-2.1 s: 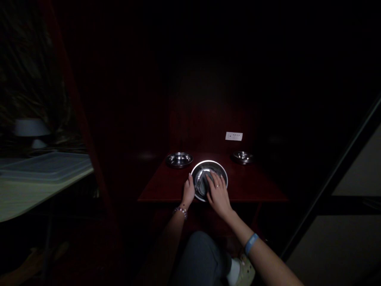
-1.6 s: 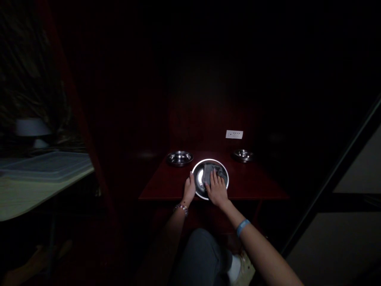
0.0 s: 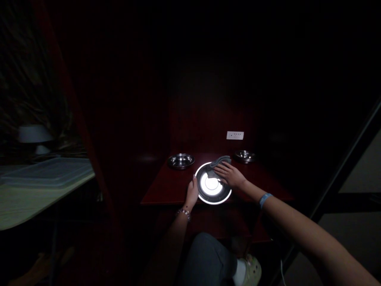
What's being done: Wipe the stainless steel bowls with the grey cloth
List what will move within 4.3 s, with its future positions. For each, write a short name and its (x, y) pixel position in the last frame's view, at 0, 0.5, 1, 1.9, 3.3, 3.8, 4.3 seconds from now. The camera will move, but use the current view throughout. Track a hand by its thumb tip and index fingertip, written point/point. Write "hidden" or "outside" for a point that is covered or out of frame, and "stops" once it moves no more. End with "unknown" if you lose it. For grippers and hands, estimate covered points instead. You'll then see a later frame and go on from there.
stainless steel bowl: (213, 184) (213, 182) (212, 181) (209, 180) (209, 169) (208, 169) (210, 167)
grey cloth: (218, 166) (219, 194) (216, 194) (229, 185) (217, 177) (217, 180) (217, 183)
right hand: (220, 179)/(212, 172) (210, 212)/(210, 197) (214, 212)/(207, 196) (235, 181)/(225, 177) (214, 174)/(211, 175) (213, 177)/(212, 175) (218, 175)/(215, 175)

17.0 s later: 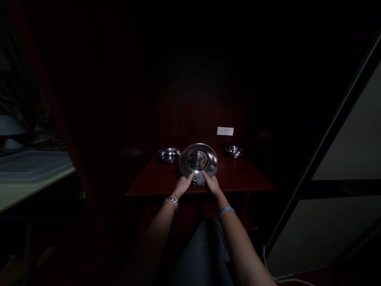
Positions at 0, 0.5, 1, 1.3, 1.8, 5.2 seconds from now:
stainless steel bowl: (198, 162) (198, 162) (199, 162) (199, 162) (199, 162) (198, 149)
grey cloth: hidden hidden (206, 175) (207, 175) (208, 173) (207, 157)
left hand: (194, 173)/(191, 168) (195, 173)/(192, 168) (194, 174)/(193, 168) (194, 174)/(192, 168) (193, 174)/(193, 172) (189, 153)/(189, 152)

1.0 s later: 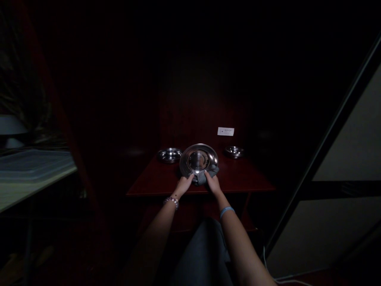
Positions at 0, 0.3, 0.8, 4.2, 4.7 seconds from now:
stainless steel bowl: (199, 162) (199, 162) (199, 163) (198, 150) (198, 152)
grey cloth: (206, 175) (207, 175) (208, 174) (207, 157) (207, 159)
left hand: (195, 174)/(194, 168) (194, 174)/(192, 168) (193, 175)/(193, 172) (189, 153)/(189, 152) (191, 153)/(192, 153)
right hand: (205, 172)/(204, 169) (206, 171)/(205, 170) (207, 170)/(206, 169) (206, 155)/(204, 158) (205, 157)/(204, 156)

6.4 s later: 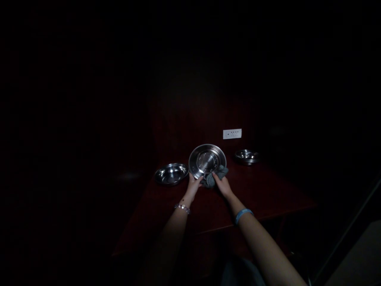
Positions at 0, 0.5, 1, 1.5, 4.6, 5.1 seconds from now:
grey cloth: (215, 176) (221, 175) (227, 172) (219, 176) (220, 175) (223, 173)
right hand: (213, 173)/(212, 173) (218, 172)/(216, 175) (225, 170)/(224, 174) (215, 172)/(214, 171) (217, 173)/(215, 174) (221, 171)/(219, 176)

